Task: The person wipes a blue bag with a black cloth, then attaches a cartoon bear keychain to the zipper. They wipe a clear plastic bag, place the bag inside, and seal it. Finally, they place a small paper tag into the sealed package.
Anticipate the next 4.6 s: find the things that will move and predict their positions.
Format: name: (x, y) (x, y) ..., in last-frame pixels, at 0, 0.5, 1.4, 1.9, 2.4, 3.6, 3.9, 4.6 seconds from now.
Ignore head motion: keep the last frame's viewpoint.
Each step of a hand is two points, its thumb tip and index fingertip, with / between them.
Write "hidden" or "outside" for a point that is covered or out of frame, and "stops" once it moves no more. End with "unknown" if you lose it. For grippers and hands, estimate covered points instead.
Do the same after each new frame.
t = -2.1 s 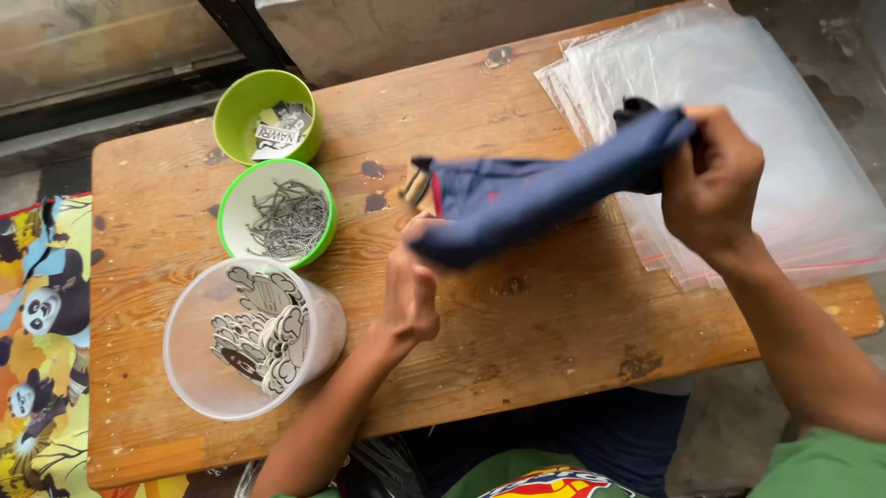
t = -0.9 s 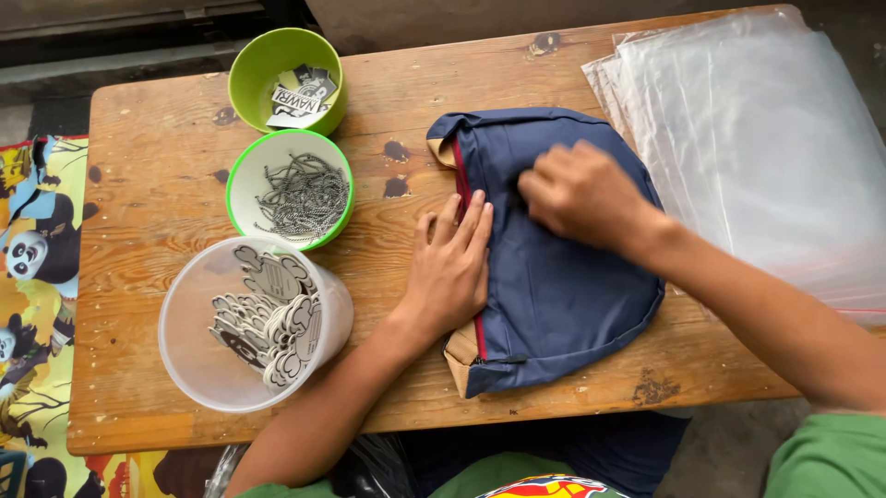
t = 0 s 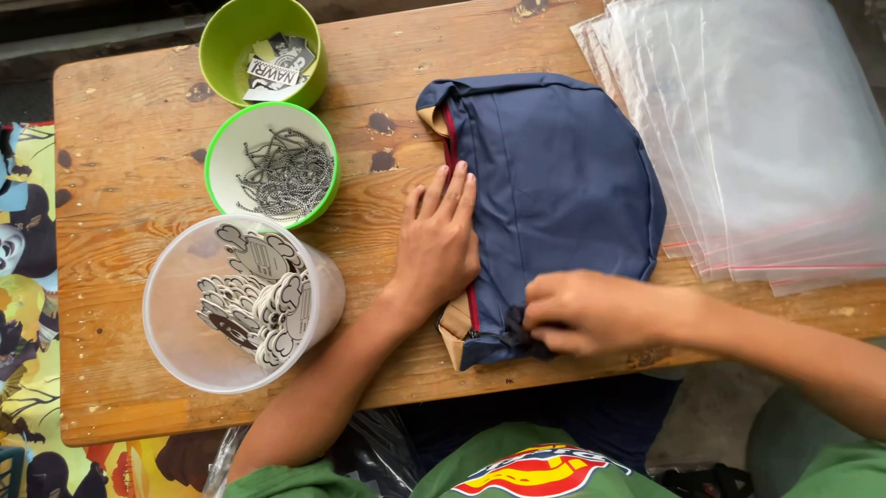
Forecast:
blue bag with red zippers: (550, 214) (548, 213) (536, 213) (529, 213) (557, 235) (563, 240) (565, 230) (567, 230)
black cloth: (523, 332) (553, 286) (601, 210) (594, 89) (533, 89) (503, 121) (545, 186) (510, 301)
left hand: (464, 231)/(473, 176) (485, 250)/(501, 194) unknown
right hand: (543, 338)/(538, 331) (514, 283)/(501, 270) (600, 239)/(594, 228) (581, 142)/(578, 108) (519, 139)/(524, 110) (511, 155)/(511, 122) (513, 233)/(501, 219) (523, 311)/(506, 297)

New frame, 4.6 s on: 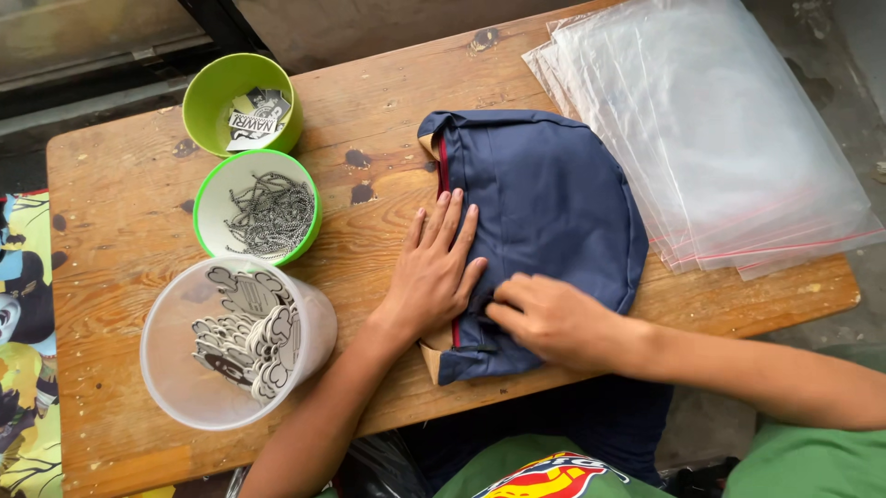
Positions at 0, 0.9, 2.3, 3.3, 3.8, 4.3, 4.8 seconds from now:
black cloth: (491, 311) (515, 337) (619, 282) (501, 242) (511, 330) (572, 126) (548, 237)
left hand: (485, 260)/(477, 208) (499, 273)/(493, 211) (503, 271)/(501, 217) (473, 255)/(480, 202) (473, 261)/(490, 204) (477, 266)/(511, 222) (470, 265)/(501, 220)
right hand: (505, 319)/(488, 309) (535, 350)/(533, 341) (644, 287)/(636, 276) (506, 259)/(514, 257) (531, 351)/(531, 350) (582, 150)/(587, 152) (550, 265)/(557, 264)

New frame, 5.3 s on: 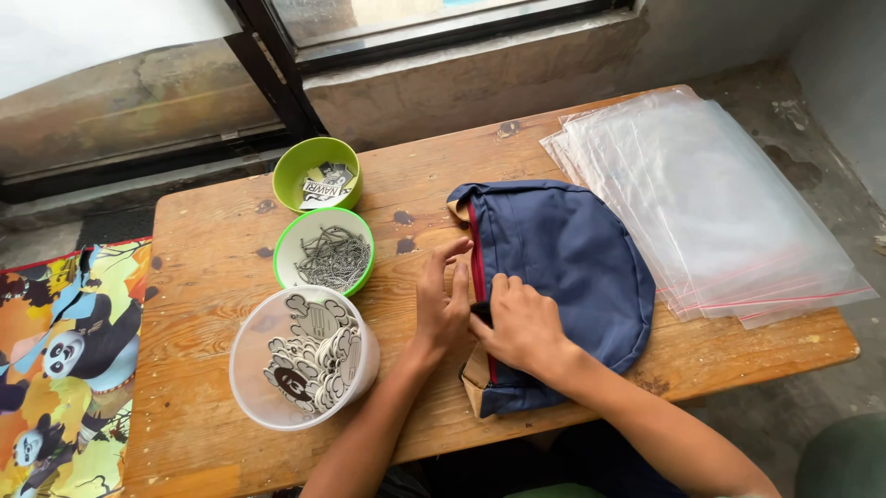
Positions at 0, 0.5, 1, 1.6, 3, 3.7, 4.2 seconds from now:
blue bag with red zippers: (556, 288) (548, 285) (546, 270) (532, 269) (546, 275) stops
black cloth: (482, 314) (511, 286) (604, 243) (492, 289) (519, 233) (476, 269) (520, 223)
left hand: (460, 264)/(466, 237) (432, 262)/(444, 250) (476, 268)/(486, 246) (469, 276)/(442, 238) (463, 270)/(460, 267) (464, 273)/(461, 269) (460, 282)/(474, 249)
right hand: (468, 316)/(500, 297) (501, 300)/(511, 279) (590, 255)/(580, 247) (513, 292)/(489, 270) (516, 197)/(520, 190) (493, 274)/(490, 267) (540, 227)/(522, 214)

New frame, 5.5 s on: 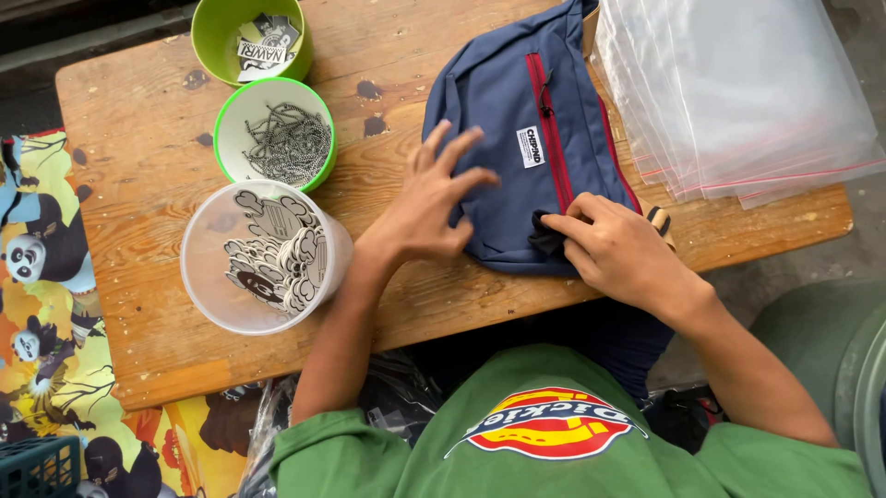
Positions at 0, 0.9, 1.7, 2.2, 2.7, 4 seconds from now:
black cloth: (547, 235) (521, 257) (535, 243) (505, 151) hidden (715, 106)
left hand: (463, 227)/(496, 184) (478, 211)/(467, 214) (526, 241)/(526, 171) (521, 252)/(527, 175) (516, 252)/(519, 179) (523, 237)/(526, 186)
right hand: (570, 239)/(550, 225) (527, 261)/(509, 245) (564, 235)/(548, 225) (525, 124)/(523, 115) (472, 130)/(476, 130) (644, 208)/(646, 188)

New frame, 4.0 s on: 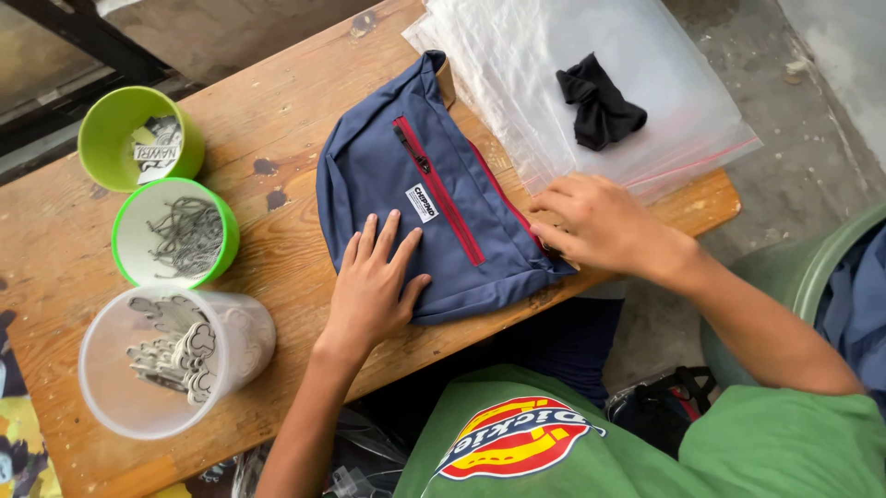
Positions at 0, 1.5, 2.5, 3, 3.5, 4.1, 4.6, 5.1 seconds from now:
metal ball chain: hidden hidden (141, 216) (104, 233) (132, 259) (174, 300) (250, 280) (327, 228)
left hand: (427, 280)/(419, 231) (112, 355)/(72, 329) (106, 359)/(71, 334) (48, 381)/(38, 333) outside (153, 350)/(48, 324) (68, 359)/(60, 315) outside
right hand: (532, 231)/(531, 211) (184, 217)/(184, 216) (124, 202)/(147, 206) (57, 206)/(76, 210) (134, 391)/(122, 352) (170, 321)/(186, 317) (251, 292)/(249, 285) (149, 373)/(143, 363)

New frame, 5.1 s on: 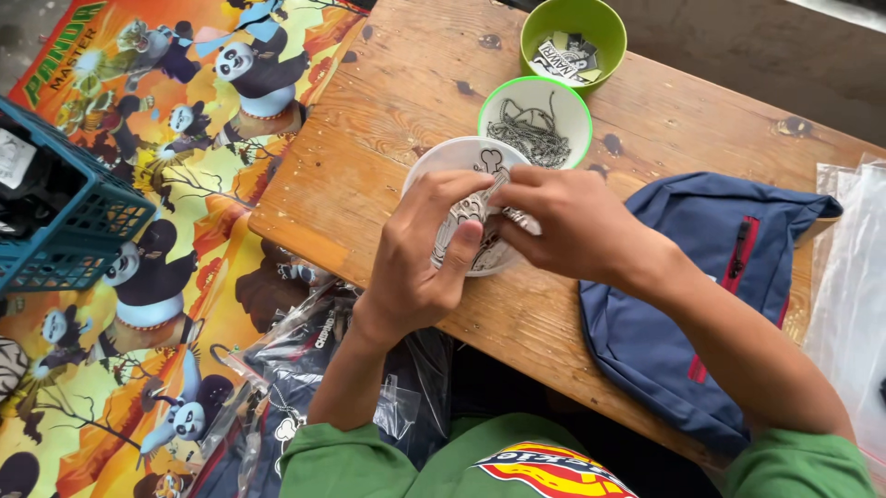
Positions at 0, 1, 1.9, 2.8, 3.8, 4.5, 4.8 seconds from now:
metal ball chain: (715, 266) (844, 304) (779, 277) (768, 286) (776, 286) (815, 353) (800, 382)
cartoon bear and crossbones tag: (509, 210) (759, 305) (736, 260) (749, 274) (746, 276) (770, 320) (767, 351)
left hand: (472, 224)/(492, 182) (767, 314)/(742, 299) (746, 267)/(726, 260) (762, 284)/(750, 263) (759, 289)/(747, 270) (775, 327)/(779, 287) (766, 360)/(785, 325)
right hand: (497, 224)/(502, 214) (862, 314)/(845, 294) (788, 277)/(784, 275) (774, 292)/(771, 283) (778, 294)/(784, 285) (844, 355)/(835, 362) (827, 390)/(823, 391)

